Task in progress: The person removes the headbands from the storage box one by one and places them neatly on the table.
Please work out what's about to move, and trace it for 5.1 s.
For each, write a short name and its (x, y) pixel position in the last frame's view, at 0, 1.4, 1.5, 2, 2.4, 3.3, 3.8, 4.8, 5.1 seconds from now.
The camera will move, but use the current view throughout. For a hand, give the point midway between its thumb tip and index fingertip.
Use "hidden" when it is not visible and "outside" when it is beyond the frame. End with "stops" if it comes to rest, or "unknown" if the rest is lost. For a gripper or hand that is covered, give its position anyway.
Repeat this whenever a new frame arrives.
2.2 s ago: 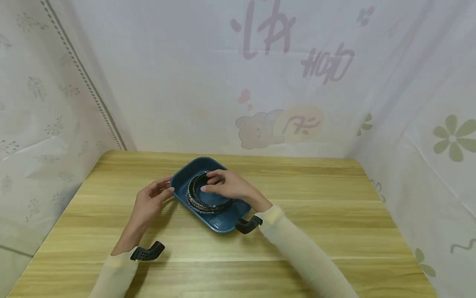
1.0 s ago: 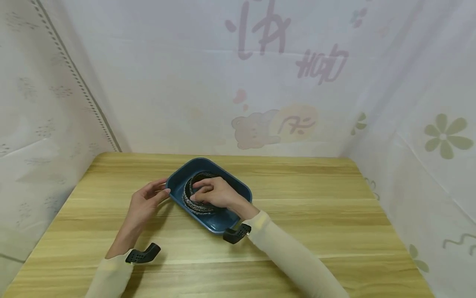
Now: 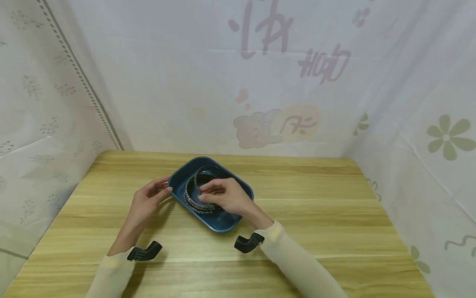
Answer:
black toothed headband with dark beads: (213, 184) (257, 157) (260, 157) (268, 159) (272, 163) (271, 168) stops
right hand: (192, 196) (236, 166) (239, 165) (247, 164) (251, 169) (252, 173) (253, 172) (250, 162) (243, 162)

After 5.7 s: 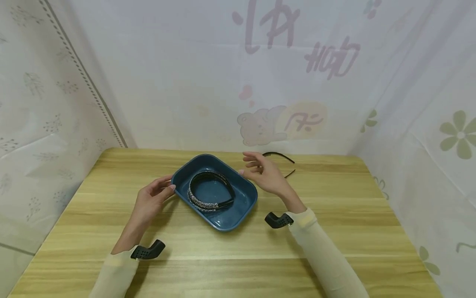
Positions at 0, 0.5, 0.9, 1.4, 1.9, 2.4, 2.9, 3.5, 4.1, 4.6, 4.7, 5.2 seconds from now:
silver rhinestone headband: (210, 190) (210, 190) (210, 190) (210, 190) (210, 190) (210, 190) (208, 189) (209, 187) (210, 185) (212, 180) (212, 179) (218, 173)
right hand: (235, 163) (223, 166) (213, 171) (200, 177) (191, 186) (185, 193) (184, 194) (186, 192) (188, 190) (191, 187) (192, 186) (199, 182)

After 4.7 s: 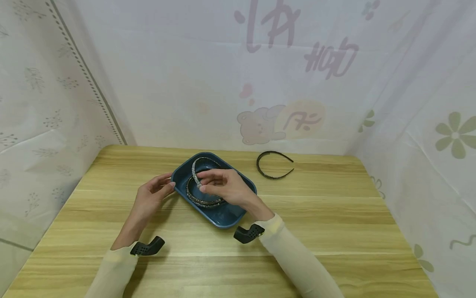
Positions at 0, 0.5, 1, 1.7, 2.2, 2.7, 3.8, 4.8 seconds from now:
silver rhinestone headband: (213, 176) (218, 171) (233, 162) (262, 155) (280, 154) (295, 156) (313, 164) (313, 165)
right hand: (192, 183) (199, 179) (214, 170) (242, 161) (260, 158) (274, 159) (294, 164) (295, 164)

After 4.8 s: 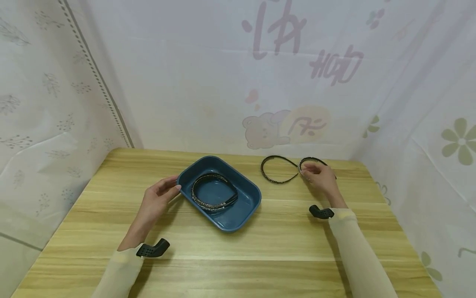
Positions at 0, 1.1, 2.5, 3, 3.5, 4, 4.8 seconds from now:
right hand: (299, 168) (280, 162) (234, 167) (217, 172) (202, 180) (191, 190) (189, 197)

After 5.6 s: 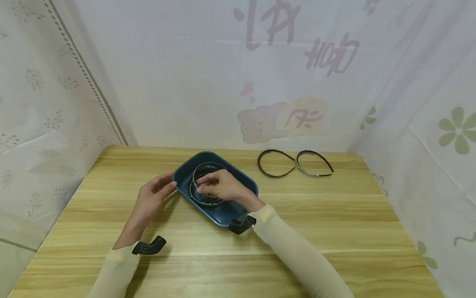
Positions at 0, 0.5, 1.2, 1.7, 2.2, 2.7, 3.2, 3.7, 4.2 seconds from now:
thin black beaded headband: (212, 180) (217, 174) (236, 162) (253, 158) (274, 153) (295, 151) (315, 151) (334, 154) (351, 159)
right hand: (190, 188) (194, 183) (213, 172) (230, 166) (250, 159) (271, 155) (293, 152) (312, 152) (330, 153)

